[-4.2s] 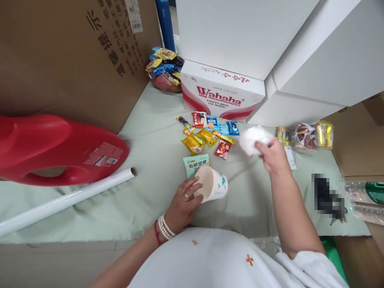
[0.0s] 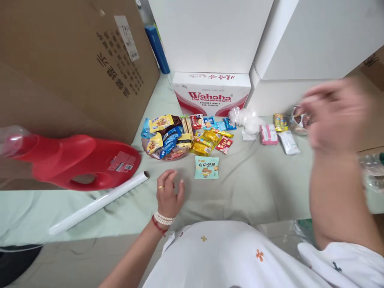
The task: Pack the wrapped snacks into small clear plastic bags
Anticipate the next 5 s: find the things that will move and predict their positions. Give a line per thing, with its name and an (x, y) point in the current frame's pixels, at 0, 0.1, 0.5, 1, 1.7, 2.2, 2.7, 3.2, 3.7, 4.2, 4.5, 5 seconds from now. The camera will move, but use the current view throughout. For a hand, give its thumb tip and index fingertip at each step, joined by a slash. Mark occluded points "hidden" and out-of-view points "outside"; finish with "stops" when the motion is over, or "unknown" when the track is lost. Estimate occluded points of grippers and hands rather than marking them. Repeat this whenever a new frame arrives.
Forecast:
small clear plastic bag: hidden hidden (253, 137) (250, 161) (229, 171) (232, 172) (236, 182) (236, 182) (227, 181) (223, 184) (227, 187) (230, 186)
left hand: (182, 180)/(180, 171) (183, 189)/(185, 184) (184, 206)/(188, 204) (223, 182)/(222, 180) (222, 173)/(218, 181) (215, 169)/(212, 178) (232, 182)/(227, 182) (228, 175)/(222, 176) (215, 169)/(212, 177) (208, 183)/(205, 181) (222, 181)/(220, 171) (224, 175)/(222, 184)

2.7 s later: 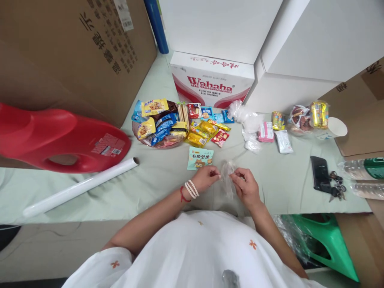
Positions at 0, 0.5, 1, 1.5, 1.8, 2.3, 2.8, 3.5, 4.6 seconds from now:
small clear plastic bag: (227, 176) (227, 176) (218, 175) (214, 177) (217, 180) (221, 179) (214, 189) (235, 183) (227, 183)
left hand: (223, 176)/(218, 175) (220, 169)/(214, 169) (207, 161)/(203, 169) (199, 174)/(196, 172) (214, 174)/(213, 164) (216, 169)/(213, 177) (190, 168)/(195, 172) (213, 188)/(218, 175) (214, 192)/(220, 178)
right hand: (235, 179)/(227, 177) (241, 180)/(234, 177) (236, 173)/(226, 174) (222, 171)/(223, 172) (225, 175)/(224, 174) (227, 173)/(229, 166) (240, 172)/(241, 169) (262, 174)/(263, 173) (195, 110)/(200, 107)

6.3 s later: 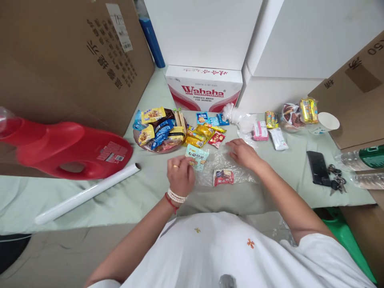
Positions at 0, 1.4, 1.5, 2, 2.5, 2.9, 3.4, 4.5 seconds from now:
small clear plastic bag: (223, 170) (228, 172) (230, 174) (225, 169) (222, 171) (225, 172) (266, 146) (264, 147)
red and white snack packet: (224, 177) (227, 177) (230, 176) (224, 173) (222, 173) (226, 174) (266, 146) (264, 147)
small clear plastic bag: (248, 145) (248, 145) (248, 145) (248, 145) (248, 145) (248, 145) (248, 145) (221, 169)
left hand: (192, 166)/(196, 160) (223, 178)/(229, 179) (224, 178)/(228, 180) (221, 177)/(222, 165) (217, 174)/(220, 165) (227, 171)/(228, 169) (207, 182)/(206, 182) (212, 169)/(209, 169)
right hand: (230, 154)/(226, 146) (231, 187)/(223, 182) (239, 177)/(234, 170) (229, 178)/(222, 177) (225, 187)/(222, 172) (231, 178)/(229, 169) (273, 144)/(275, 140) (235, 177)/(231, 177)

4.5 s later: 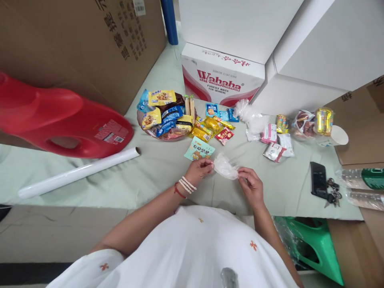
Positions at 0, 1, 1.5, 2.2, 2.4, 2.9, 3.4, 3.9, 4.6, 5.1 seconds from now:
small clear plastic bag: (226, 167) (222, 173) (245, 173) (258, 176) (242, 182) (234, 178) (222, 177) (217, 167) (228, 170) (231, 185)
left hand: (218, 166)/(213, 165) (216, 174)/(215, 167) (193, 170)/(195, 160) (229, 162)/(227, 164) (238, 165)/(235, 173) (232, 170)/(229, 168) (225, 172)/(222, 169) (204, 166)/(202, 164) (204, 161)/(201, 162) (211, 167)/(204, 164)
right hand: (240, 177)/(236, 177) (232, 170)/(232, 167) (260, 164)/(255, 164) (268, 180)/(268, 179) (246, 190)/(241, 188) (249, 183)/(242, 184) (226, 169)/(226, 169) (236, 170)/(237, 172) (252, 173)/(252, 176) (255, 177)/(256, 181)

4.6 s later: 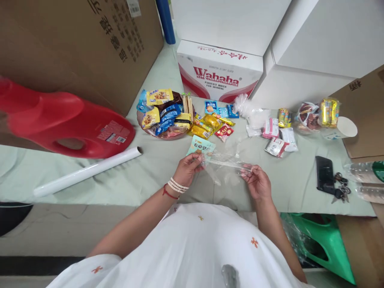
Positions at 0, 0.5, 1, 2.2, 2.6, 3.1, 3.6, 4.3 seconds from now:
small clear plastic bag: (227, 166) (231, 181) (233, 182) (233, 181) (225, 181) (232, 188) (224, 188) (226, 184)
yellow snack packet: (212, 122) (212, 122) (212, 122) (212, 122) (210, 121) (236, 158) (223, 172) (226, 175)
left hand: (202, 158)/(200, 159) (210, 164)/(203, 161) (209, 176)/(206, 164) (205, 175)/(210, 171) (210, 178)/(214, 169) (215, 184)/(216, 163) (205, 178)/(209, 163) (203, 193)/(208, 181)
right hand: (252, 169)/(252, 171) (255, 173)/(256, 176) (250, 179)/(245, 175) (255, 165)/(252, 159) (213, 124)/(216, 117) (243, 162)/(242, 153) (229, 176)/(226, 167) (247, 200)/(240, 198)

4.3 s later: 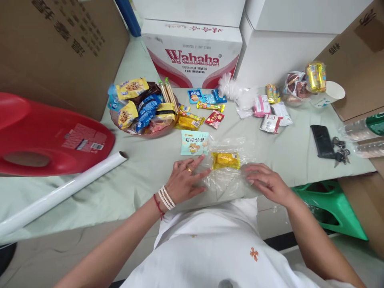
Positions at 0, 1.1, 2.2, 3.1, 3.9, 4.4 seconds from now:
small clear plastic bag: (228, 170) (219, 160) (229, 156) (233, 174) (288, 128) (289, 130)
yellow snack packet: (226, 160) (222, 160) (227, 156) (233, 172) (288, 129) (289, 130)
left hand: (205, 186)/(208, 172) (203, 154)/(191, 135) (218, 160)/(223, 158) (236, 190)/(242, 164) (178, 185)/(175, 174) (169, 194)/(167, 189)
right hand: (253, 181)/(245, 181) (227, 156)/(218, 156) (239, 154)/(235, 146) (235, 169)/(229, 164) (292, 128)/(291, 128) (250, 114)/(249, 114)

